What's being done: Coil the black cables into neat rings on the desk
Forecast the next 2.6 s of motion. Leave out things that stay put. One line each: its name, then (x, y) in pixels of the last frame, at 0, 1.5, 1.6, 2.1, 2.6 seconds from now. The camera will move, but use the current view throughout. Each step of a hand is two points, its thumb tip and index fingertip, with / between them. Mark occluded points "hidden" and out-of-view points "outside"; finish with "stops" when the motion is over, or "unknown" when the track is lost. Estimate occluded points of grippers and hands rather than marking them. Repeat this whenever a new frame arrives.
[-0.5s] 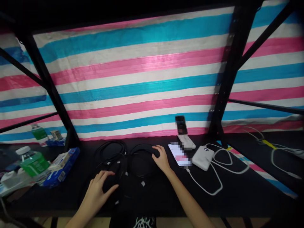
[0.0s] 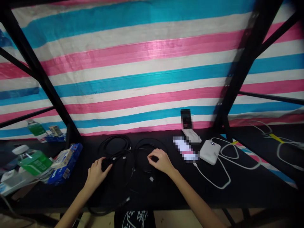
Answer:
thick black cable: (107, 185) (101, 184) (101, 186) (109, 180) (113, 181)
thin black cable: (148, 155) (153, 153) (149, 156) (145, 165) (147, 158)
left hand: (111, 166)/(106, 159) (98, 165)/(100, 163) (99, 167)/(101, 163) (101, 168)/(99, 163) (104, 172)/(102, 164)
right hand: (150, 158)/(149, 159) (167, 143)/(163, 146) (158, 153)/(155, 156) (147, 182)/(148, 172) (145, 157)/(142, 161)

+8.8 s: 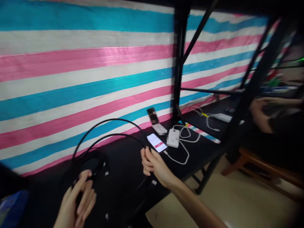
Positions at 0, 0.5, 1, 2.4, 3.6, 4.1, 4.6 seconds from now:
thick black cable: (112, 161) (70, 188) (46, 189) (97, 176) (90, 178) (102, 164) (107, 168)
right hand: (146, 147)/(143, 156) (74, 195)/(69, 187) (92, 158)/(95, 169) (101, 174)/(106, 179) (79, 183)/(76, 164) (110, 142)/(112, 142) (111, 170)/(108, 161)

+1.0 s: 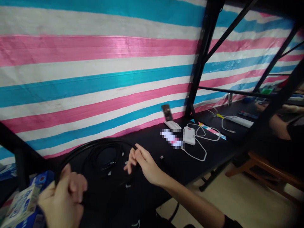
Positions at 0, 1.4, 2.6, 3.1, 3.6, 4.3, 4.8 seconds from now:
thick black cable: (97, 171) (139, 163) (140, 164) (144, 152) (149, 157) (144, 155) (151, 152)
left hand: (76, 164)/(73, 190) (141, 159)/(133, 143) (136, 166)/(125, 129) (129, 151)/(125, 149) (153, 155)/(148, 149) (130, 148)/(128, 148) (132, 150)/(134, 162)
right hand: (136, 146)/(134, 157) (144, 162)/(148, 167) (133, 168)/(123, 150) (154, 132)/(152, 132) (153, 159)/(148, 151) (152, 145)/(153, 138) (165, 133)/(158, 137)

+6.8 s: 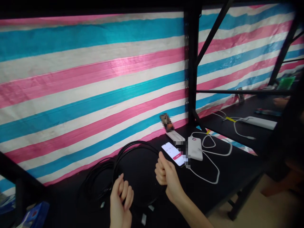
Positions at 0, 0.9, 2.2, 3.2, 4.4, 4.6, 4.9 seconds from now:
thick black cable: (138, 172) (138, 165) stops
left hand: (122, 176)/(122, 186) (132, 169)/(126, 166) (130, 169)/(130, 168) (131, 170)/(133, 170) (121, 171)/(121, 168) (115, 178)/(110, 177) (114, 177)/(112, 177)
right hand: (159, 152)/(167, 171) (148, 156)/(148, 157) (149, 161)/(149, 151) (150, 160)/(147, 153) (151, 160)/(147, 156) stops

